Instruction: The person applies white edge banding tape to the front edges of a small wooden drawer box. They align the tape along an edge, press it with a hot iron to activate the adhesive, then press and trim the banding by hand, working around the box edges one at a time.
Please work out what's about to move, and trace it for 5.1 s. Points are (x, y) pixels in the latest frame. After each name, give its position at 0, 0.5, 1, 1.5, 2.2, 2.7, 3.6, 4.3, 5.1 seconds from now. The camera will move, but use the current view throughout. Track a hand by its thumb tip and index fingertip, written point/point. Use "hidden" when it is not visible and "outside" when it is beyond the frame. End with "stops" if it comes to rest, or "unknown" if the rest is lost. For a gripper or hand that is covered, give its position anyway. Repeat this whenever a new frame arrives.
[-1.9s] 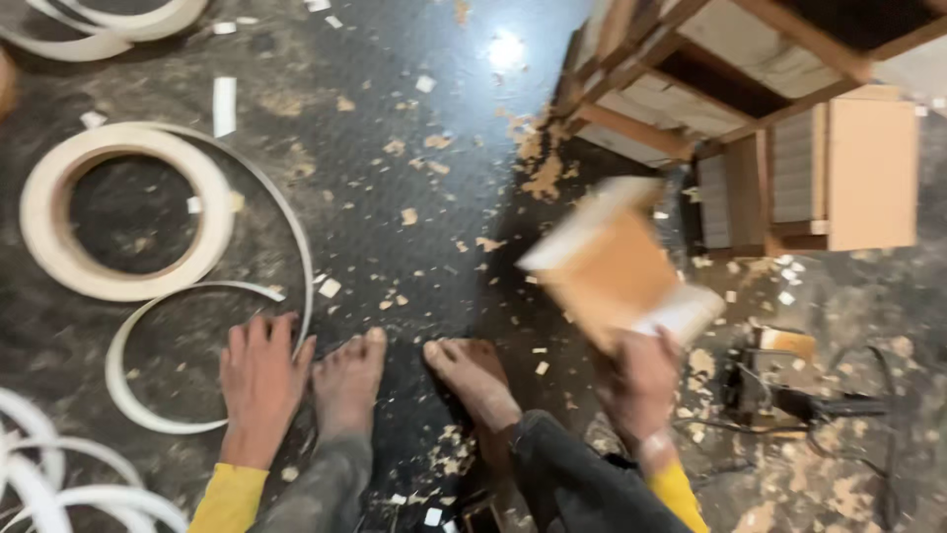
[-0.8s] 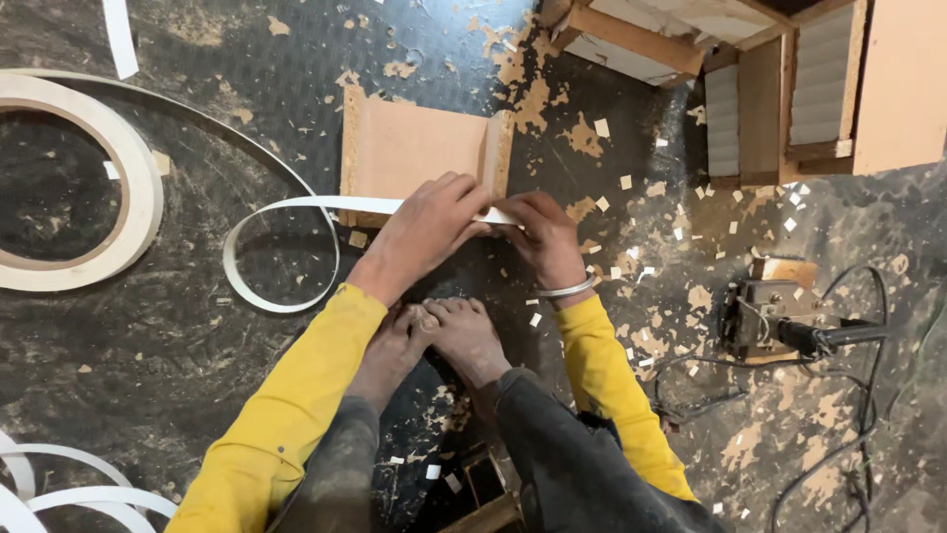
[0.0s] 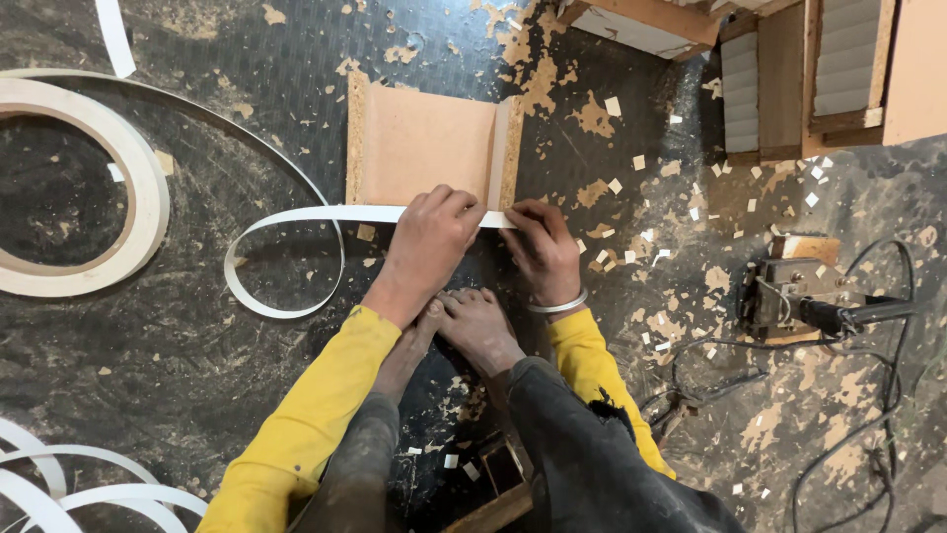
white edge banding tape: (246, 232) (238, 229) (234, 229) (243, 223) (222, 226) (220, 225) (193, 231) (170, 211) (144, 221)
metal iron with black handle: (795, 296) (795, 296) (795, 296) (795, 296) (726, 322) (539, 251) (475, 225) (439, 212) (418, 211)
left hand: (475, 227)/(477, 216) (419, 229)/(431, 220) (420, 237)/(427, 227) (420, 238)/(424, 217) (420, 240)/(424, 209) (429, 232)/(434, 211) (356, 226)/(348, 208) (335, 232)/(335, 204) (340, 203)/(308, 189)
right hand: (504, 230)/(510, 211) (490, 238)/(496, 220) (514, 248)/(527, 218) (427, 338)/(416, 318) (426, 320)/(414, 294) (548, 255)/(564, 248) (443, 219)/(472, 205) (393, 209)/(429, 193) (379, 209)/(415, 186)

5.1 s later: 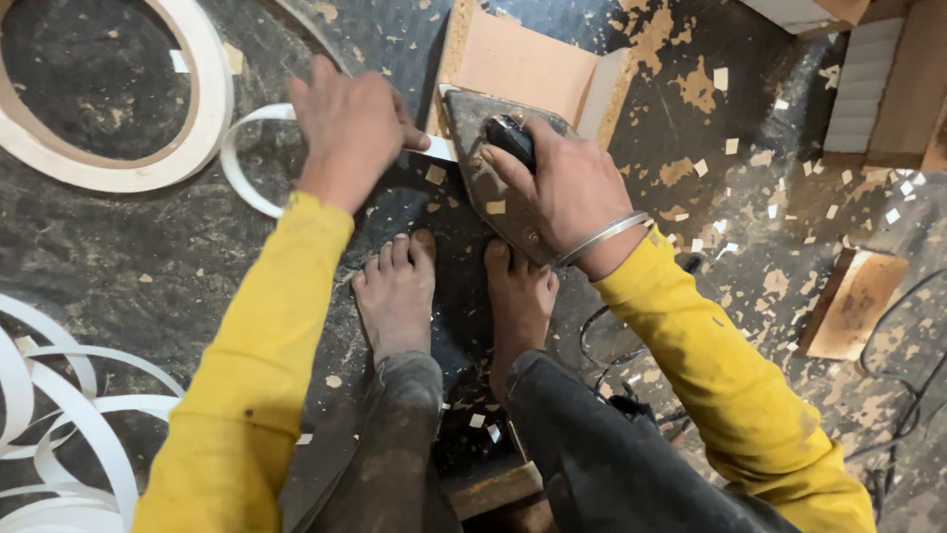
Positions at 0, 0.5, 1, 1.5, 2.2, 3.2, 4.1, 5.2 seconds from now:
white edge banding tape: (237, 129) (249, 172) (391, 223) (352, 274) (365, 264) (349, 271) stops
metal iron with black handle: (500, 166) (503, 170) (501, 163) (427, 146) (587, 202) (508, 180) (787, 336) (864, 320)
left hand: (426, 143)/(395, 124) (431, 117)/(419, 106) (380, 125)/(376, 130) (293, 181)/(287, 193) (279, 185)/(275, 213) (391, 156)/(398, 136) (558, 228)/(576, 198) (527, 200)/(544, 180)
right hand: (489, 153)/(524, 135) (492, 160)/(526, 136) (491, 163)/(523, 138) (367, 168)/(407, 147) (588, 195)/(600, 180) (499, 228)/(519, 193) (485, 322)/(467, 299) (589, 241)/(595, 215)

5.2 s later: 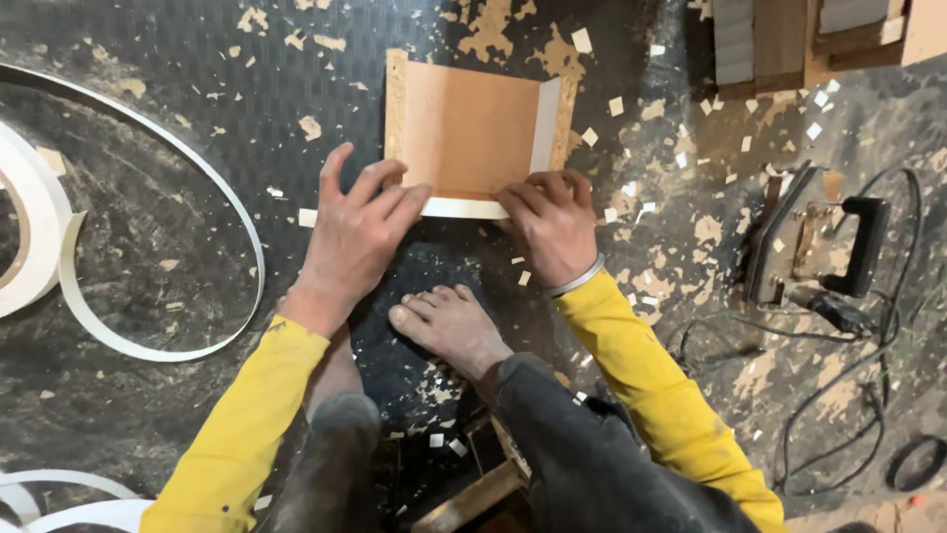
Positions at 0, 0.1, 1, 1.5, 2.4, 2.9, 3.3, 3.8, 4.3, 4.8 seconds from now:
small wooden drawer box: (473, 136) (473, 136) (471, 140) (483, 138) (467, 129) (465, 134) (458, 135) (427, 130) (405, 145) (405, 145)
black power cord with plug: (894, 303) (894, 303) (894, 303) (894, 303) (894, 303) (894, 303) (894, 303) (894, 303) (894, 303) (922, 335)
left hand: (411, 210)/(422, 187) (413, 220)/(423, 187) (416, 117)/(373, 67) (433, 131)/(393, 81) (384, 100)/(380, 64) (386, 125)/(376, 86) (379, 128)/(369, 88) (350, 167)/(326, 140) (312, 212)/(283, 180) (338, 259)/(318, 229)
right hand: (504, 230)/(501, 203) (504, 230)/(502, 201) (447, 266)/(440, 235) (546, 167)/(588, 129) (436, 300)/(424, 279) (542, 206)/(537, 205) (531, 205)/(522, 206) (661, 383)/(671, 375) (721, 404)/(741, 400) (829, 326)/(857, 312)

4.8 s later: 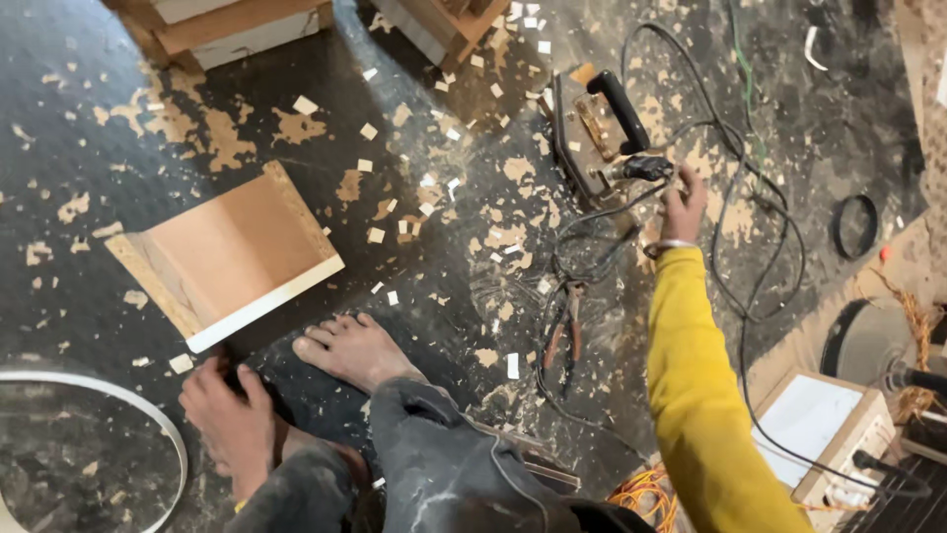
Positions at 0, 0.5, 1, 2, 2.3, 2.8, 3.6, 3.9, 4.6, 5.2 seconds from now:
small wooden drawer box: (228, 255) (228, 255) (243, 245) (143, 207) (142, 228) stops
white edge banding tape: (184, 474) (184, 474) (184, 474) (184, 474) (161, 472) outside (77, 409) (102, 402) (113, 398) (88, 403)
black power cord with plug: (728, 136) (750, 170) (702, 154) stops
left hand: (247, 370)/(216, 358) (250, 370)/(210, 353) (210, 295)/(175, 290) (88, 502)/(38, 529) (54, 485)/(50, 497) (138, 322)/(89, 297) (221, 293)/(202, 274) (237, 293)/(224, 275) (241, 296)/(228, 282) (235, 294)/(227, 289)
right hand: (666, 173)/(684, 148) (678, 238)/(706, 206) (600, 87)/(638, 41) (237, 277)/(199, 245) (316, 290)/(313, 277) (365, 339)/(340, 332) (300, 248)/(279, 221) (293, 262)/(269, 226) (305, 251)/(289, 232) (369, 351)/(344, 345)

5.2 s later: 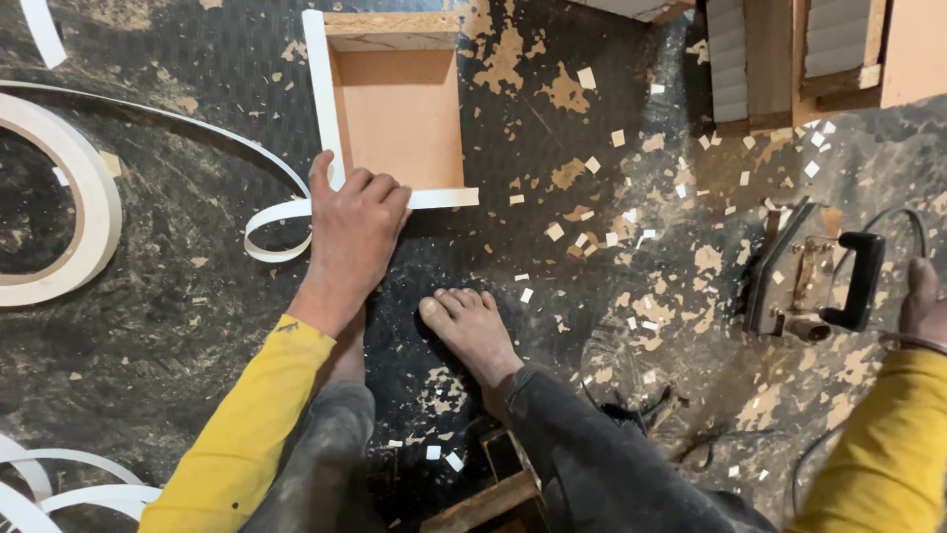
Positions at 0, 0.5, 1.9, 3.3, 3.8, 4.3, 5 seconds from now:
white edge banding tape: (253, 225) (257, 225) (302, 174) (262, 187) (282, 181) (293, 252) (247, 197)
metal iron with black handle: (806, 274) (772, 276) (489, 190) (473, 214) (726, 264) (781, 278) (810, 277)
left hand: (406, 208)/(403, 200) (413, 210)/(409, 199) (339, 219)/(338, 207) (310, 226)/(299, 218) (338, 211)/(327, 203) (340, 207)/(340, 198) (343, 202)/(332, 203)
right hand: (450, 326)/(435, 306) (641, 280)/(651, 253) (436, 170)/(486, 154) (454, 224)/(477, 190) (450, 340)/(435, 324) (452, 327)/(435, 310) (372, 243)/(353, 202)

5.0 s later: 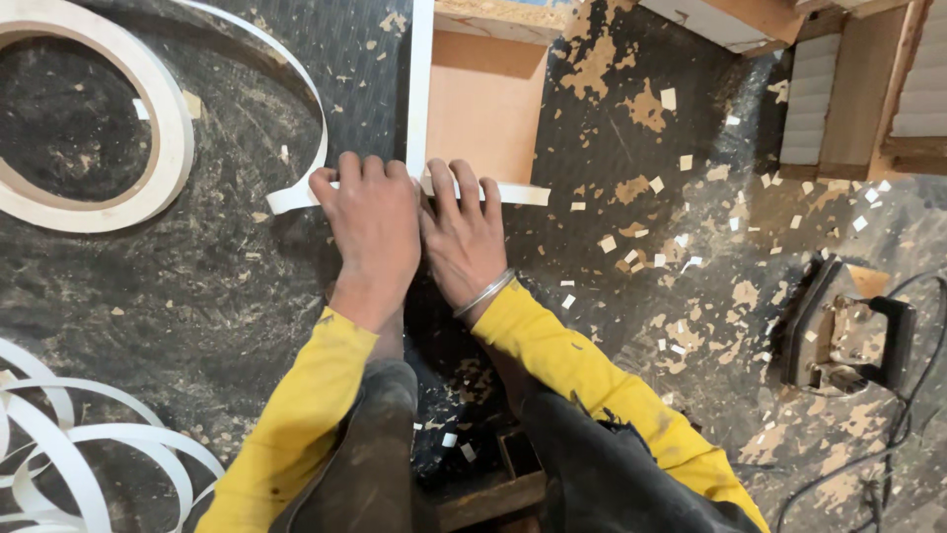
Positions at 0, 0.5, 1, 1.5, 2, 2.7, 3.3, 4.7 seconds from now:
small wooden drawer box: (478, 101) (478, 101) (478, 101) (475, 97) (466, 81) (469, 102) (471, 93) (420, 37)
white edge banding tape: (317, 163) (254, 235) (282, 205) stops
left hand: (406, 182)/(394, 181) (350, 157)/(330, 139) (445, 99)/(408, 44) (403, 81)/(402, 79) (386, 88)/(394, 89) (420, 78)/(397, 85) (421, 78)/(399, 89) (313, 37)/outside
right hand: (430, 228)/(418, 184) (461, 186)/(448, 147) (476, 152)/(501, 104) (624, 154)/(597, 116) (430, 117)/(446, 78) (566, 90)/(550, 74) (535, 183)/(545, 187) (557, 137)/(505, 98)

